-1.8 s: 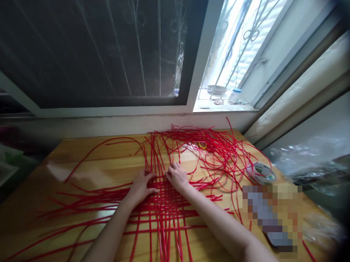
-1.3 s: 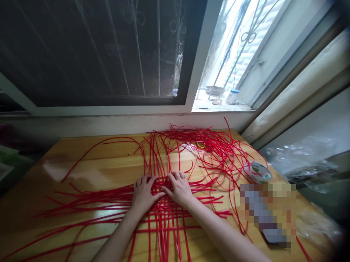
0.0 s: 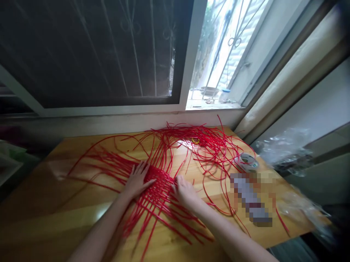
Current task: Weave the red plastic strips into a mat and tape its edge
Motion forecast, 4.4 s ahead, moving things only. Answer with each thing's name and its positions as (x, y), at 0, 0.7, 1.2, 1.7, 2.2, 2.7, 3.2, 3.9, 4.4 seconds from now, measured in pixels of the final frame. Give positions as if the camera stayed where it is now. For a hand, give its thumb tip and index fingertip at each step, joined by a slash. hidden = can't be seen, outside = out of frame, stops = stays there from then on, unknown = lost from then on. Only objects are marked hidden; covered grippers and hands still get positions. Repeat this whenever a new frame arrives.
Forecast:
woven red plastic strip mat: (158, 188) (155, 181) (154, 183) (152, 185) (149, 186) (149, 187) (149, 186) (149, 185) (151, 183)
left hand: (154, 181)/(150, 165) (147, 166)/(147, 149) (147, 210)/(151, 198) (137, 215)/(142, 194) (136, 213)/(132, 191) (133, 209)/(135, 191) (126, 196)/(124, 182) (131, 191)/(133, 182) (140, 185)/(140, 176)
right hand: (175, 184)/(177, 183) (179, 183)/(182, 183) (174, 197)/(166, 188) (170, 196)/(163, 182) (170, 190)/(162, 183) (171, 188)/(162, 183) (167, 183)/(159, 175) (163, 181)/(159, 172) (164, 181)/(160, 172)

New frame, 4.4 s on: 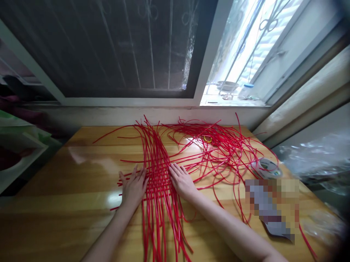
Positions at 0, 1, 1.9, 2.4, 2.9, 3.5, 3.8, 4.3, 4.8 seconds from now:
left hand: (147, 179)/(148, 170) (150, 197)/(151, 192) (156, 201)/(163, 191) (159, 196)/(163, 192) (159, 194)/(159, 186) (160, 194)/(159, 188) (159, 193)/(157, 190) (144, 198)/(151, 187) (144, 196)/(151, 188)
right hand: (172, 177)/(168, 168) (175, 192)/(172, 189) (174, 197)/(169, 189) (171, 197)/(169, 192) (171, 193)/(167, 185) stops

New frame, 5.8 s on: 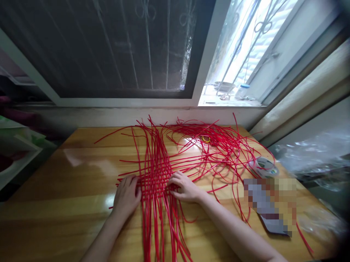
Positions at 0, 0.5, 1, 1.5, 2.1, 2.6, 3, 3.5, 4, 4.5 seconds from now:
left hand: (138, 187)/(141, 179) (139, 187)/(142, 178) (155, 193)/(152, 182) (155, 191)/(153, 182) (160, 189)/(154, 177) (159, 187)/(155, 177) (160, 182)/(154, 171) stops
right hand: (171, 193)/(168, 187) (173, 186)/(166, 181) (171, 184)/(166, 181) (171, 185)/(167, 182) (171, 181)/(166, 176) (170, 181)/(166, 177) (173, 177)/(166, 171) (169, 179)/(165, 172) (170, 178)/(164, 168) (170, 178)/(165, 167)

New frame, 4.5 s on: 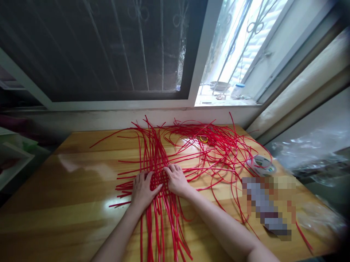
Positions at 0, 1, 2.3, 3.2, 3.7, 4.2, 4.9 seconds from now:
woven red plastic strip mat: (157, 180) (157, 180) (160, 187) (161, 191) (160, 189) (161, 192) (163, 195)
left hand: (158, 184)/(153, 173) (160, 182)/(152, 170) (160, 180)/(155, 170) (160, 181)/(156, 174) (162, 175)/(156, 163) (161, 177)/(158, 170) (165, 177)/(165, 169)
right hand: (169, 181)/(164, 170) (167, 175)/(164, 167) (164, 176)/(166, 168) (164, 176)/(167, 174) (162, 170)/(165, 164) (168, 171)/(168, 170) (170, 174)/(169, 175)

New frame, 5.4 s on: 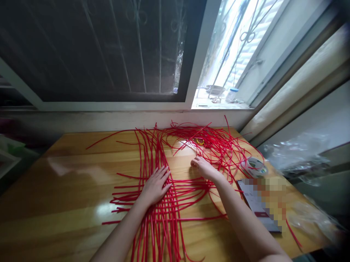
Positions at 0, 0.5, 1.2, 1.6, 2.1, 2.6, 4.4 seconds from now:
left hand: (171, 184)/(171, 172) (174, 188)/(170, 170) (176, 192)/(174, 172) (174, 191)/(174, 172) (177, 190)/(176, 173) unknown
right hand: (199, 168)/(192, 168) (200, 163)/(195, 164) (181, 197)/(176, 188) (181, 207)/(173, 191) (182, 222)/(176, 192) (185, 234)/(174, 197) (165, 171)/(161, 168)

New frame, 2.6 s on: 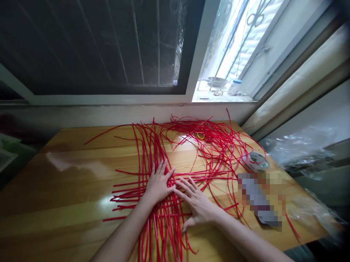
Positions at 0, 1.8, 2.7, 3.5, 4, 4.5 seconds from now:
right hand: (185, 228)/(174, 191) (164, 166)/(160, 163) (171, 157)/(170, 154) (172, 158)/(171, 156) (169, 161)/(167, 158) (172, 164)/(166, 161)

